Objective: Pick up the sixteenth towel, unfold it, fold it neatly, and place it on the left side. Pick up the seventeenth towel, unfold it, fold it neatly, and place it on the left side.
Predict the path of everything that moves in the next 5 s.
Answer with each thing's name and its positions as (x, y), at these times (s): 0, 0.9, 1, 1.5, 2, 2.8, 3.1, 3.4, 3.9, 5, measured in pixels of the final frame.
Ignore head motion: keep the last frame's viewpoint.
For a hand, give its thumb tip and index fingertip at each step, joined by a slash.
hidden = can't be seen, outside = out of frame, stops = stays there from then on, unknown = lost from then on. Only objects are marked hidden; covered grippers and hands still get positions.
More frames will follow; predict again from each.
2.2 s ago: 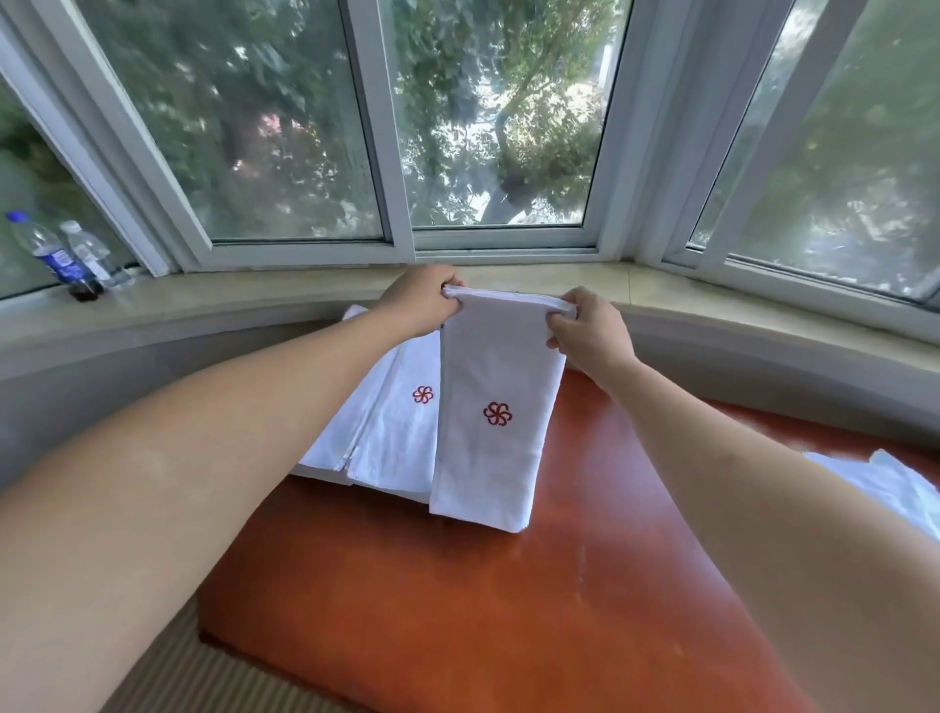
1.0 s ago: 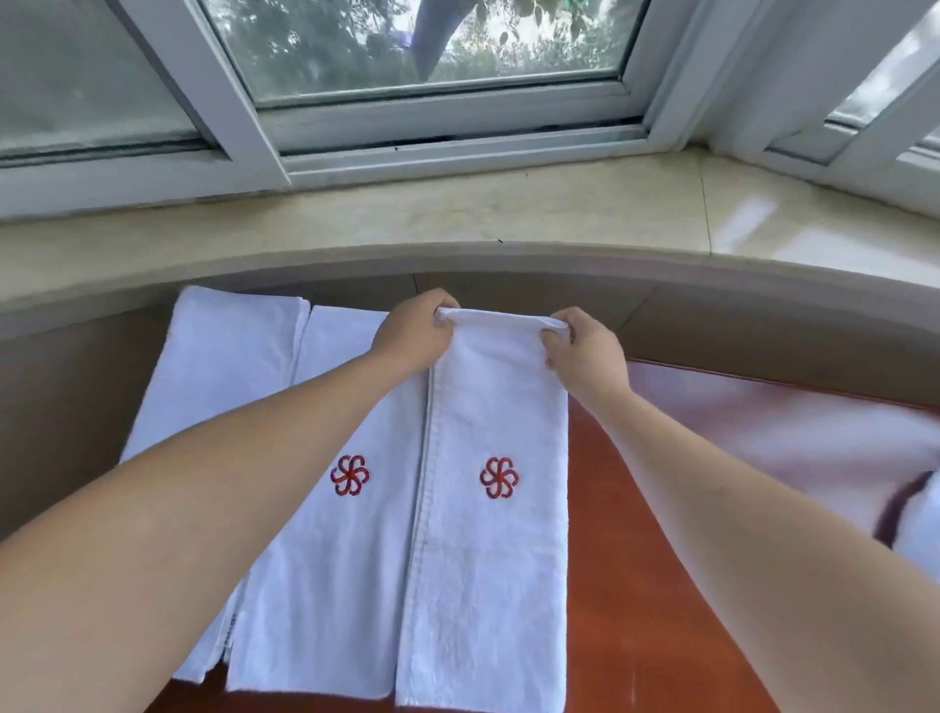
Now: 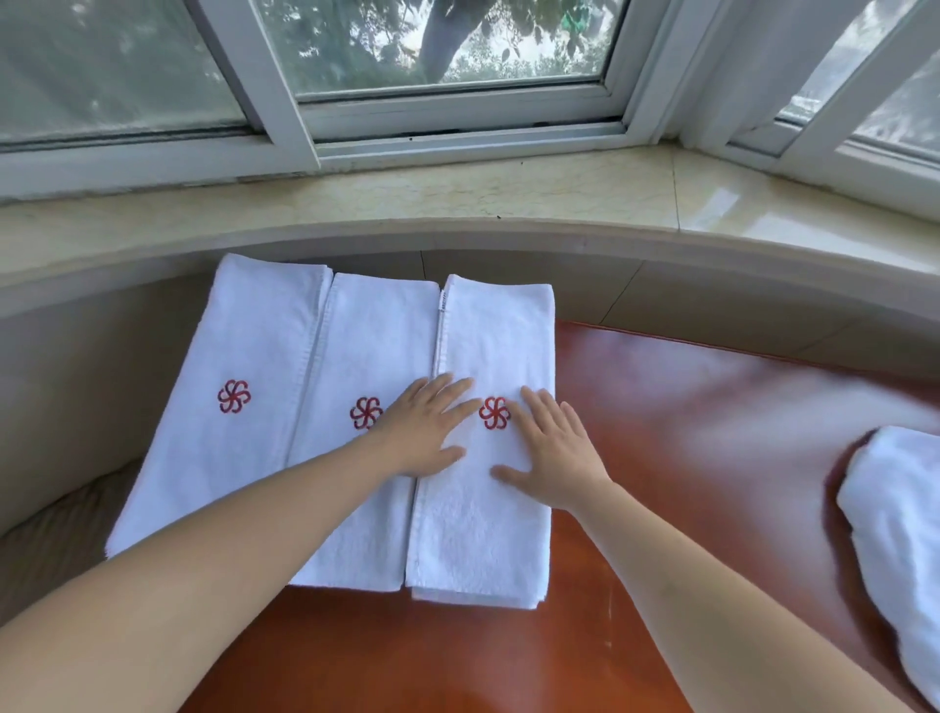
white towel with blue flower: (902, 537) (902, 537) (902, 537) (902, 537) (902, 537) (902, 537) (900, 542) (921, 547) outside (734, 646)
left hand: (462, 446)/(475, 393) (488, 698)/(478, 604) outside/(495, 647) outside outside outside outside outside outside outside
right hand: (495, 466)/(512, 396) outside/(565, 622) outside/(584, 662) outside outside outside outside outside outside outside

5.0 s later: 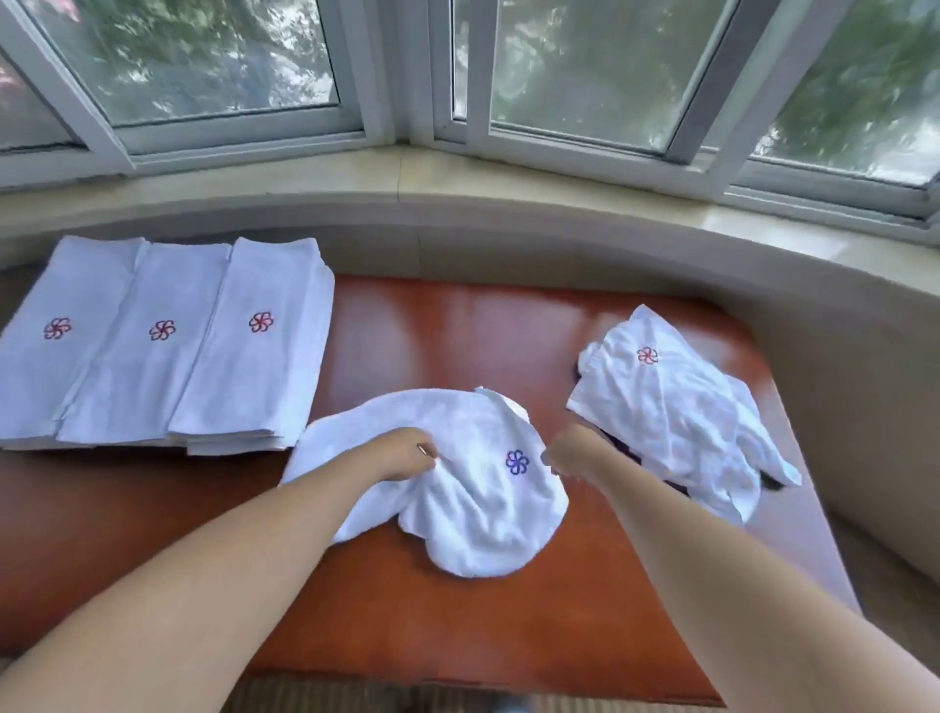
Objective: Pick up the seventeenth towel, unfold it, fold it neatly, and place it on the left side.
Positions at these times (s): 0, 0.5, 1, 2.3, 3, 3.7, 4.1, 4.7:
white towel with blue flower: (448, 470) (431, 477) (444, 452) (444, 372) (486, 370) (507, 386) (479, 389) (480, 417)
left hand: (425, 462)/(429, 469) (411, 485)/(415, 480) (408, 428)/(407, 404) (303, 322)/(310, 329) (323, 323)/(315, 315) (365, 371)/(361, 375) (335, 350)/(321, 371) (321, 419)/(315, 421)
right hand: (554, 459)/(555, 473) (535, 479)/(558, 450) (543, 374)/(566, 358) (589, 303)/(585, 305) (628, 291)/(617, 265) (659, 314)/(637, 298) (639, 291)/(627, 293) (668, 357)/(670, 359)

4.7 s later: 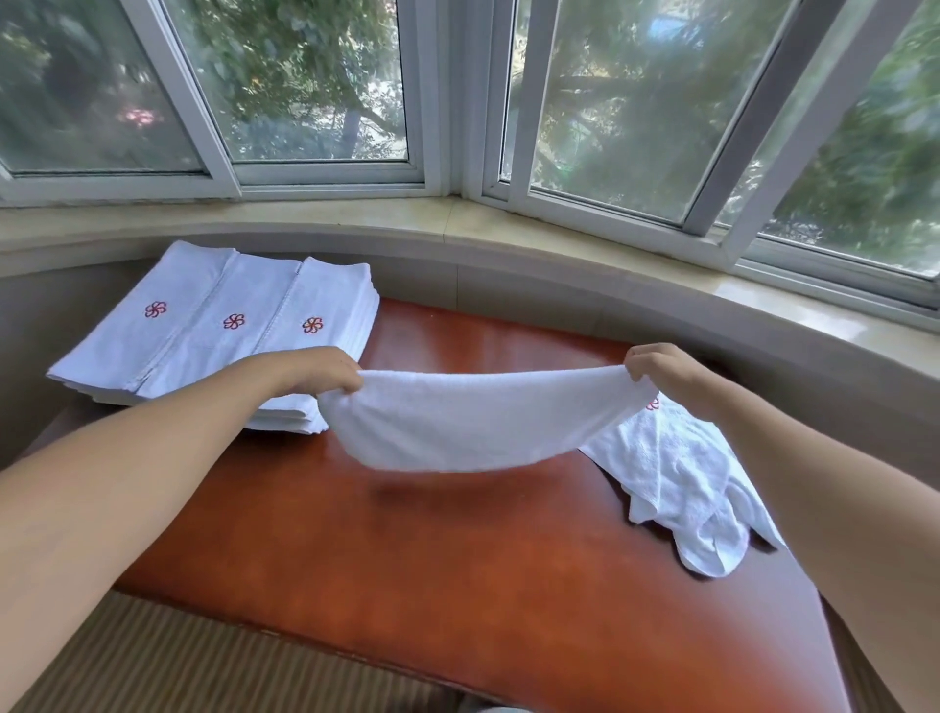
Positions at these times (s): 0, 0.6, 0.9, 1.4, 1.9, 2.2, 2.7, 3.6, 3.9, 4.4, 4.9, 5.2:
white towel with blue flower: (477, 416) (478, 456) (475, 462) (475, 461) (478, 458) (478, 453) (474, 460) (471, 447) (468, 410) (472, 375) (468, 451) (466, 518)
left hand: (346, 390)/(342, 388) (385, 437)/(381, 419) (388, 535)/(367, 522) (390, 550)/(382, 546) (385, 521)/(383, 523) (353, 438)/(354, 439) (363, 534)/(356, 545) (357, 501)/(358, 499) (330, 375)/(328, 376) (330, 299)/(331, 300) (355, 487)/(353, 482) (335, 598)/(341, 591)
right hand: (636, 377)/(638, 380) (575, 422)/(576, 415) (568, 513)/(582, 511) (536, 518)/(558, 488) (588, 511)/(582, 515) (588, 445)/(594, 442) (584, 522)/(583, 528) (585, 501)/(581, 504) (606, 382)/(604, 384) (611, 312)/(607, 314) (596, 497)/(585, 494) (605, 616)/(585, 608)

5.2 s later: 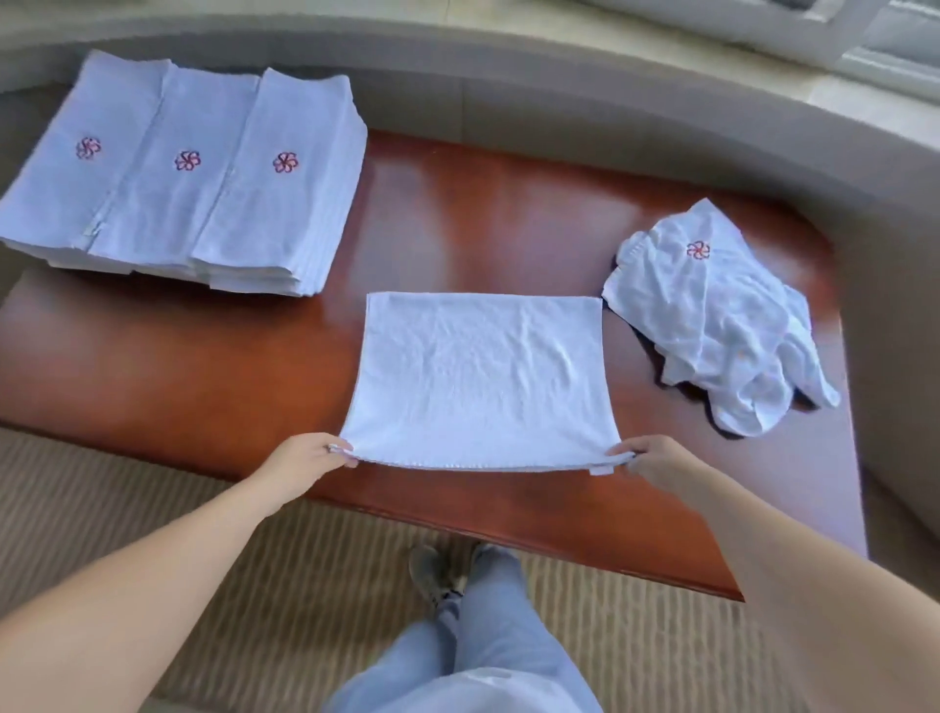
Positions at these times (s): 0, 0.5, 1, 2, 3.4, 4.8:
white towel with blue flower: (483, 382) (486, 343) (485, 343) (484, 340) (519, 362) (45, 283)
left hand: (347, 462)/(352, 455) (362, 304)/(365, 311) (374, 293)/(378, 297) (426, 342)/(421, 311) (567, 314)/(568, 311) outside
right hand: (633, 475)/(612, 467) (616, 325)/(607, 333) (600, 316)/(595, 327) (524, 341)/(532, 313) (587, 370)/(590, 376) (24, 113)/(43, 83)

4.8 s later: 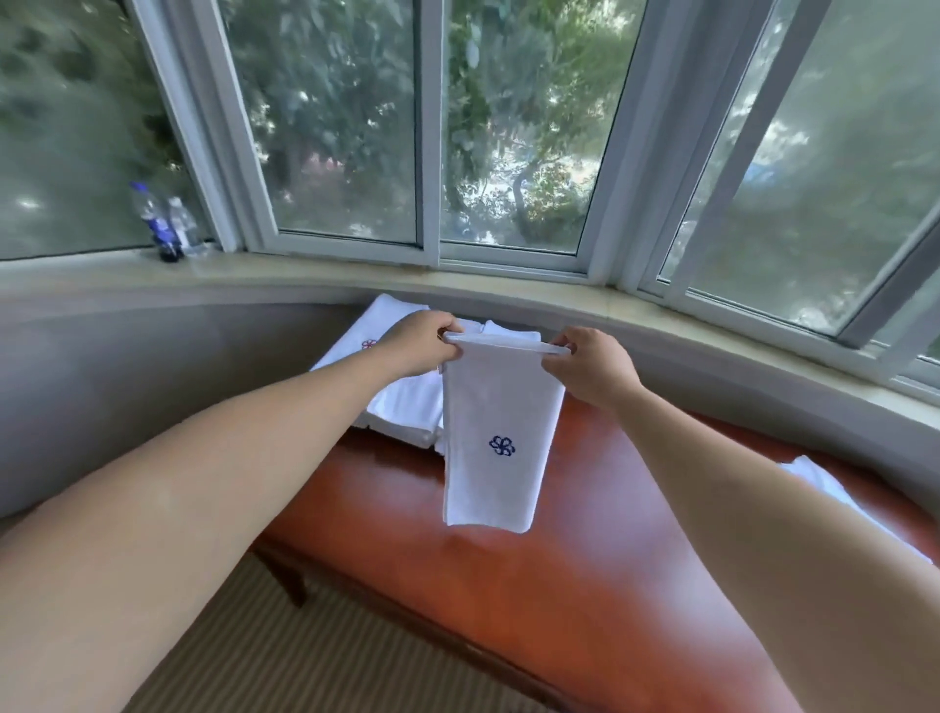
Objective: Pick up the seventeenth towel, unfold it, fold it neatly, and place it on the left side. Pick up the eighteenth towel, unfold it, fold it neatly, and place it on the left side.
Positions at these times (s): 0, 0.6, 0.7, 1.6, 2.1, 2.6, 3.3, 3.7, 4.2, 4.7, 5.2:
white towel with blue flower: (499, 434) (394, 361) (395, 343) (423, 334) (430, 364) stops
left hand: (459, 353)/(460, 346) (361, 280)/(363, 276) (363, 268)/(365, 263) (418, 272)/(424, 268) (431, 299)/(437, 299) (432, 304)/(437, 303) (415, 359)/(431, 345) (382, 399)/(404, 377) (420, 432)/(431, 405) (577, 475)/(591, 445) (713, 501)/(725, 479)
right hand: (553, 361)/(549, 348) (439, 292)/(443, 293) (437, 283)/(440, 283) (473, 284)/(470, 283) (477, 311)/(474, 311) (479, 318)/(477, 317) (435, 364)/(450, 349) (413, 405)/(429, 382) (452, 451)/(472, 424) (617, 507)/(641, 487) (770, 551)/(790, 536)

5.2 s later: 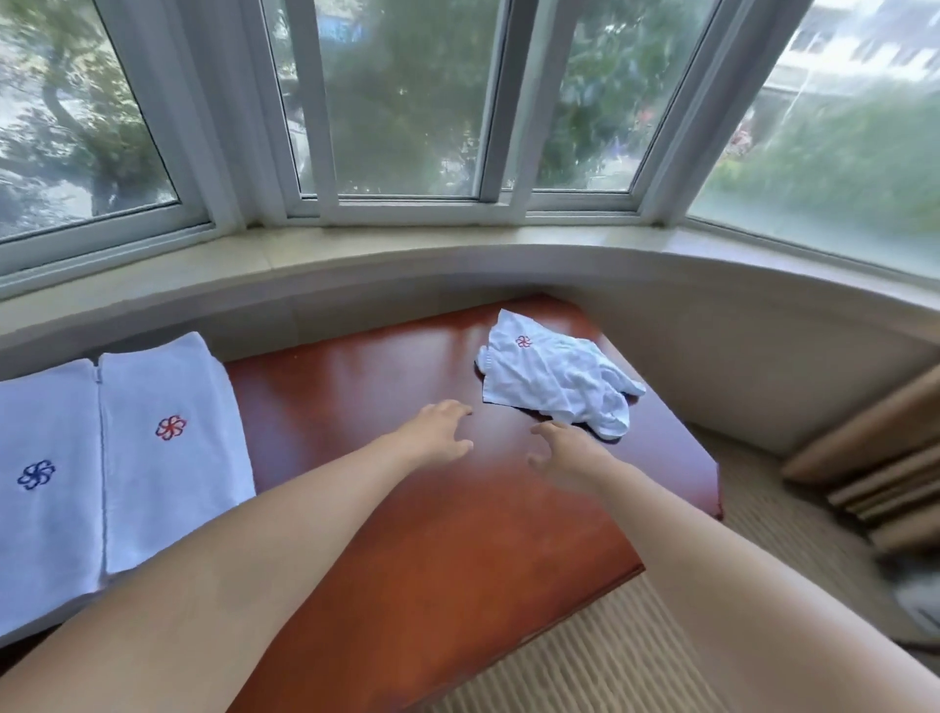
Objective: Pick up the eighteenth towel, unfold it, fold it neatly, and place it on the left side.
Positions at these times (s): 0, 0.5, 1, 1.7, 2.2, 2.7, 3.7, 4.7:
white towel with red flower: (546, 370) (546, 370) (546, 370) (543, 369) (545, 355) (465, 432) (427, 503) (414, 396)
left hand: (471, 441)/(469, 407) (536, 409)/(527, 388) (577, 405)/(565, 392) (557, 392)/(561, 404) (519, 379)/(522, 371) (398, 440)/(406, 431) (364, 516)/(372, 526) (275, 350)/(272, 365)
right hand: (530, 457)/(534, 425) (583, 418)/(580, 409) (594, 399)/(582, 388) (591, 372)/(589, 371) (586, 367)/(584, 369) (510, 458)/(512, 455) (459, 469)/(474, 471) (498, 280)/(495, 291)

